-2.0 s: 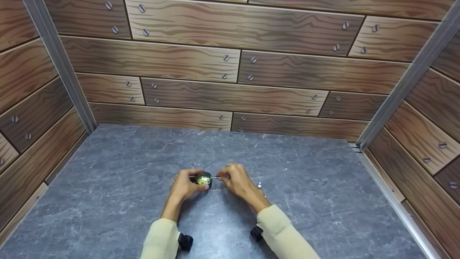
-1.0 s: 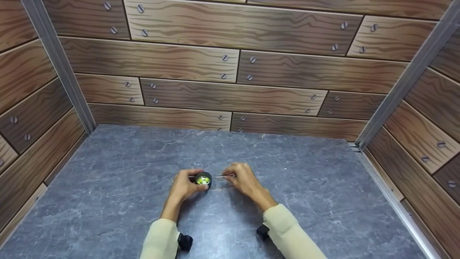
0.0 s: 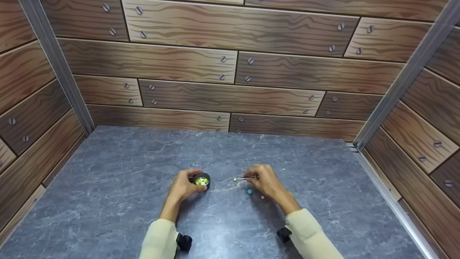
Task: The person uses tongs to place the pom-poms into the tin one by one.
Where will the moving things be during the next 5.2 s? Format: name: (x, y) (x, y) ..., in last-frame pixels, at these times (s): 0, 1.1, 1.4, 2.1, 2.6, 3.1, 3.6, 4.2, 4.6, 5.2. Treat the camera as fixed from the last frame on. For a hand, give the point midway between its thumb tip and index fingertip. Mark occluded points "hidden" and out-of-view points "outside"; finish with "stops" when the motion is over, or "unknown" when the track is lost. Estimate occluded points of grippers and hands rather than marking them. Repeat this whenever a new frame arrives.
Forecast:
small metal tongs: (248, 178) (246, 178) (245, 179) (234, 174) (218, 173) (213, 175) (218, 173) (244, 174) (257, 180) (259, 187)
yellow-green pom-pom: (235, 180) (235, 180) (235, 180) (224, 175) (209, 176) (203, 177) hidden hidden hidden hidden
right hand: (252, 179) (253, 180) (252, 180) (243, 175) (227, 175) (222, 177) (226, 176) (249, 177) (261, 183) (265, 188)

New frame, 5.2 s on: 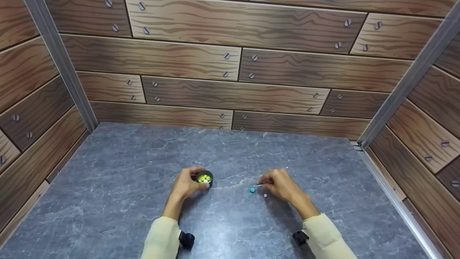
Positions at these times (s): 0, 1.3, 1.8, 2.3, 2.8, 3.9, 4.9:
small metal tongs: (262, 185) (262, 186) (256, 182) (244, 177) (229, 173) (218, 176) (217, 176)
turquoise pom-pom: (252, 190) (251, 189) (246, 185) (232, 180) (218, 176) (206, 178) (202, 181)
right hand: (268, 187) (269, 188) (264, 184) (251, 179) (238, 175) (225, 178) (223, 178)

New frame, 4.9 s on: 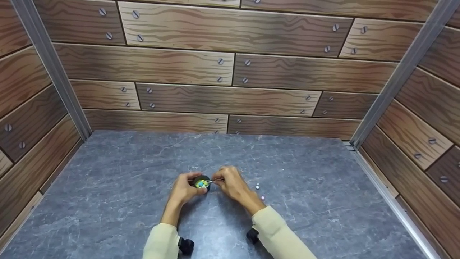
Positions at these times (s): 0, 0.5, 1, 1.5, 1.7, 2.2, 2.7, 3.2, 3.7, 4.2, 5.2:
small metal tongs: (214, 181) (211, 180) (236, 174) (263, 179) (267, 183) (269, 185) (269, 186) (269, 185) (268, 184) (267, 184) (243, 176)
white pom-pom: (257, 187) (257, 187) (257, 187) (257, 187) (257, 187) (257, 187) (257, 187) (257, 187) (256, 187) (255, 188) (232, 178)
right hand: (220, 182) (218, 182) (241, 177) (267, 182) (273, 184) (274, 187) (274, 188) (275, 187) (274, 186) (274, 185) (251, 178)

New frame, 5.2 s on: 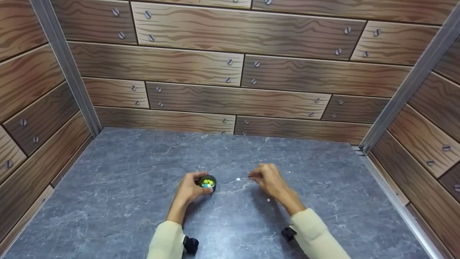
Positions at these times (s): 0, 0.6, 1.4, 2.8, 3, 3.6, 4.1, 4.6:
small metal tongs: (249, 177) (220, 177) (219, 177) (278, 192) (278, 193) stops
white pom-pom: (238, 179) (212, 180) hidden hidden hidden hidden hidden hidden
right hand: (257, 180) (230, 179) (229, 178) (281, 193) (283, 195) (285, 199) stops

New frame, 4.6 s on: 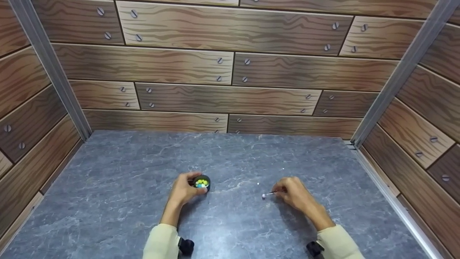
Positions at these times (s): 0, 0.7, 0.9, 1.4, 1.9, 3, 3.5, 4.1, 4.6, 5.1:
small metal tongs: (273, 193) (262, 184) (257, 182) (245, 179) (226, 175) (212, 177) (235, 174) (260, 177) (270, 179) (269, 180)
pale pink pom-pom: (264, 196) (252, 187) (247, 185) (234, 181) (216, 177) hidden hidden hidden hidden hidden
right hand: (280, 194) (268, 186) (263, 185) (251, 181) (233, 177) (220, 179) (241, 176) (267, 179) (277, 181) (277, 183)

